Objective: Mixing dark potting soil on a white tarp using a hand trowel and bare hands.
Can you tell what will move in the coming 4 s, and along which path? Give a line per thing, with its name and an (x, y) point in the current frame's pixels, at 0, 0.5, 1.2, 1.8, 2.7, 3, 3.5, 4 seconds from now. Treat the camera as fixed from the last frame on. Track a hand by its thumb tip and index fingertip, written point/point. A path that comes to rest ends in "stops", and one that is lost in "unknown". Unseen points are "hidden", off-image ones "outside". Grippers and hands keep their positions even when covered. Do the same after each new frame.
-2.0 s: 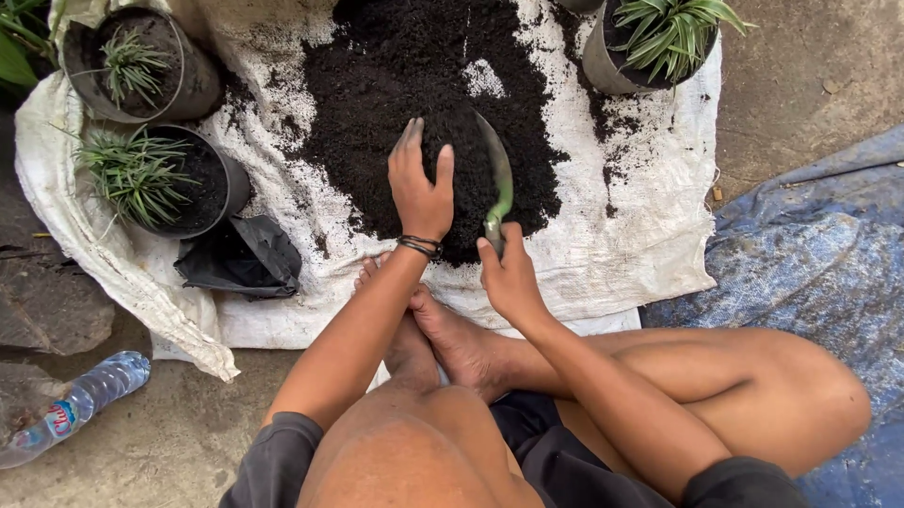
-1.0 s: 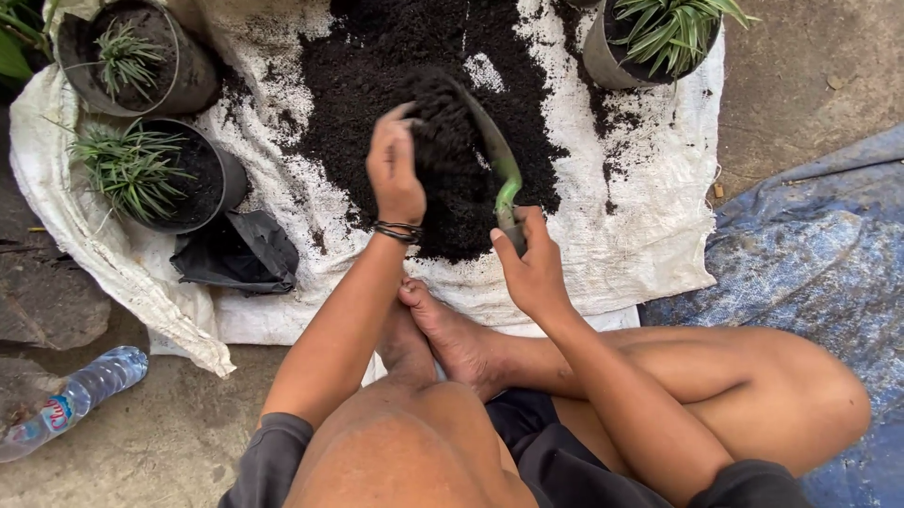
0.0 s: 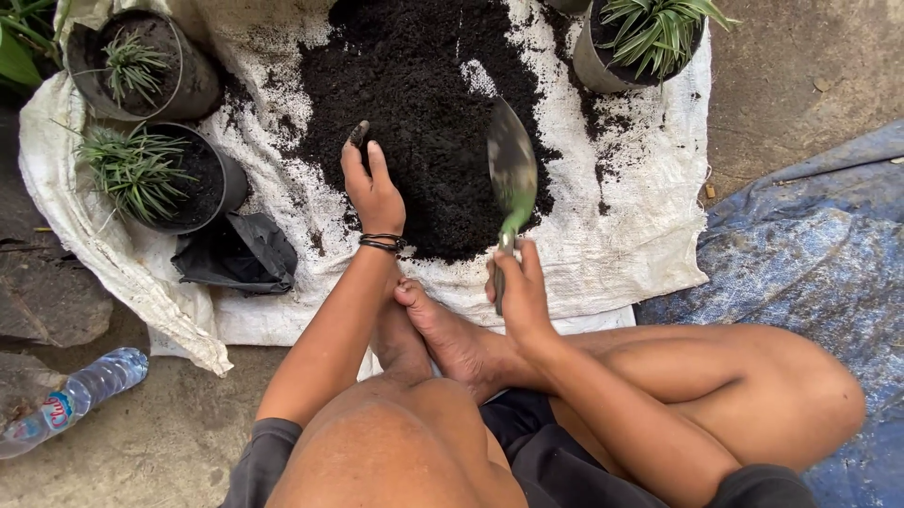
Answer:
green-necked hand trowel: (516, 195) (474, 197) (499, 169) (494, 169) (524, 155) (499, 184) (525, 154) (494, 221)
left hand: (369, 146)/(365, 125) (405, 140)/(391, 107) (387, 132)/(398, 109) (376, 122)/(407, 106) (331, 108)/(358, 93) (425, 149)/(417, 123) (342, 121)/(358, 105) (437, 83)/(438, 64)
right hand: (501, 251)/(497, 244) (451, 241)/(450, 240) (493, 222)/(493, 223) (493, 209)/(493, 219) (512, 221)/(519, 217) (483, 229)/(478, 232) (512, 216)/(514, 219) (466, 255)/(461, 255)

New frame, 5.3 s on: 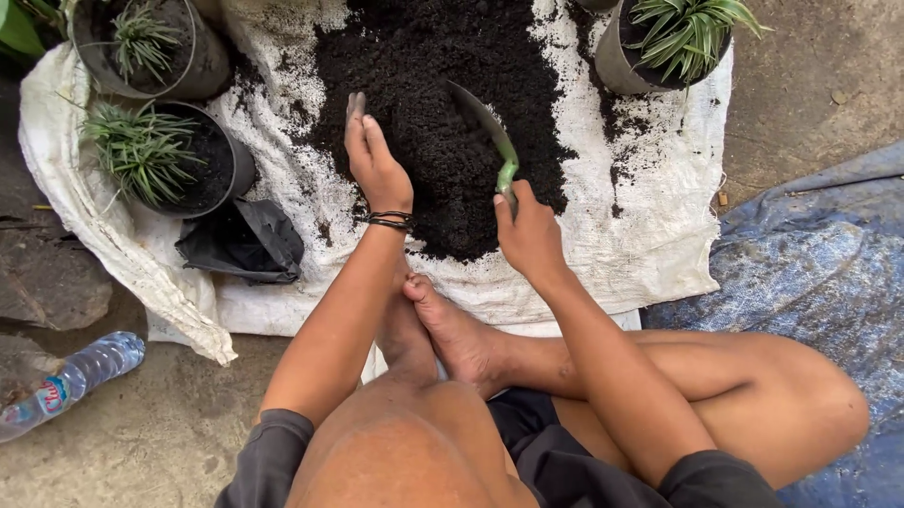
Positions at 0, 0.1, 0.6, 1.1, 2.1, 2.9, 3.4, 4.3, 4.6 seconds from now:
green-necked hand trowel: (501, 144) (499, 150) (490, 177) (538, 163) (498, 176) (492, 174) (545, 81) (516, 135) (539, 126)
left hand: (367, 120)/(360, 93) (370, 122)/(366, 95) (412, 123)/(413, 93) (341, 112)/(353, 94) (425, 119)/(428, 94) (437, 126)/(430, 101) (395, 48)/(385, 28) (431, 100)/(429, 82) (375, 104)/(394, 88)
right hand: (504, 198)/(504, 200) (507, 203)/(516, 199) (474, 219)/(469, 224) (525, 221)/(520, 223) (484, 222)/(483, 228) (473, 223)/(475, 226) (544, 140)/(546, 144) (515, 187)/(516, 201) (543, 183)/(548, 191)

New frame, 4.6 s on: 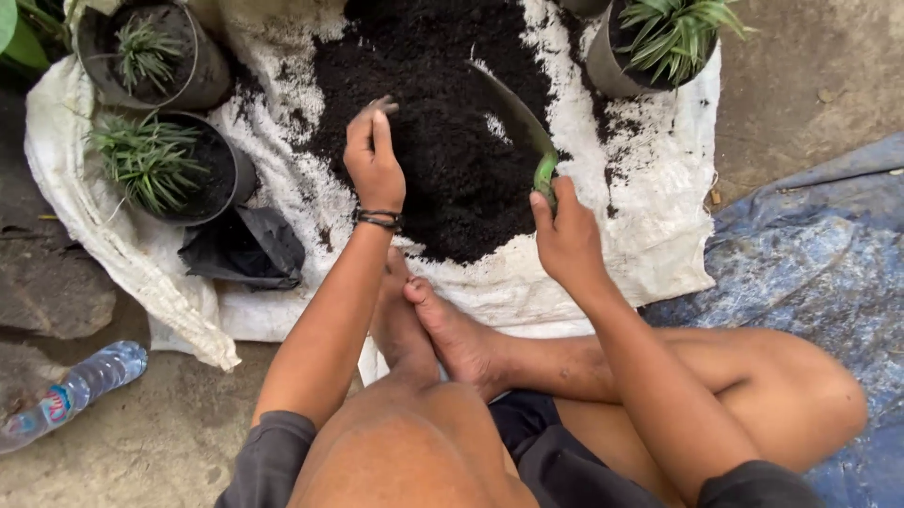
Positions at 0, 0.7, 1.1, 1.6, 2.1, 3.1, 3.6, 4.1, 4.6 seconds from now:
green-necked hand trowel: (534, 135) (537, 149) (496, 193) (529, 175) (501, 166) (512, 170) (526, 100) (544, 129) (514, 164)
left hand: (374, 116)/(392, 100) (348, 96)/(389, 104) (415, 133)/(419, 111) (385, 150)/(359, 136) (353, 138)/(354, 113) (389, 122)/(374, 104) (392, 142)/(371, 128) (402, 133)/(395, 109) (375, 124)/(416, 128)
right hand: (539, 190)/(544, 198) (526, 210)/(516, 221) (481, 226)/(475, 234) (521, 217)/(513, 224) (507, 217)/(507, 225) (504, 213)/(497, 223) (530, 148)/(537, 146) (554, 174)/(550, 190) (533, 214)/(529, 226)

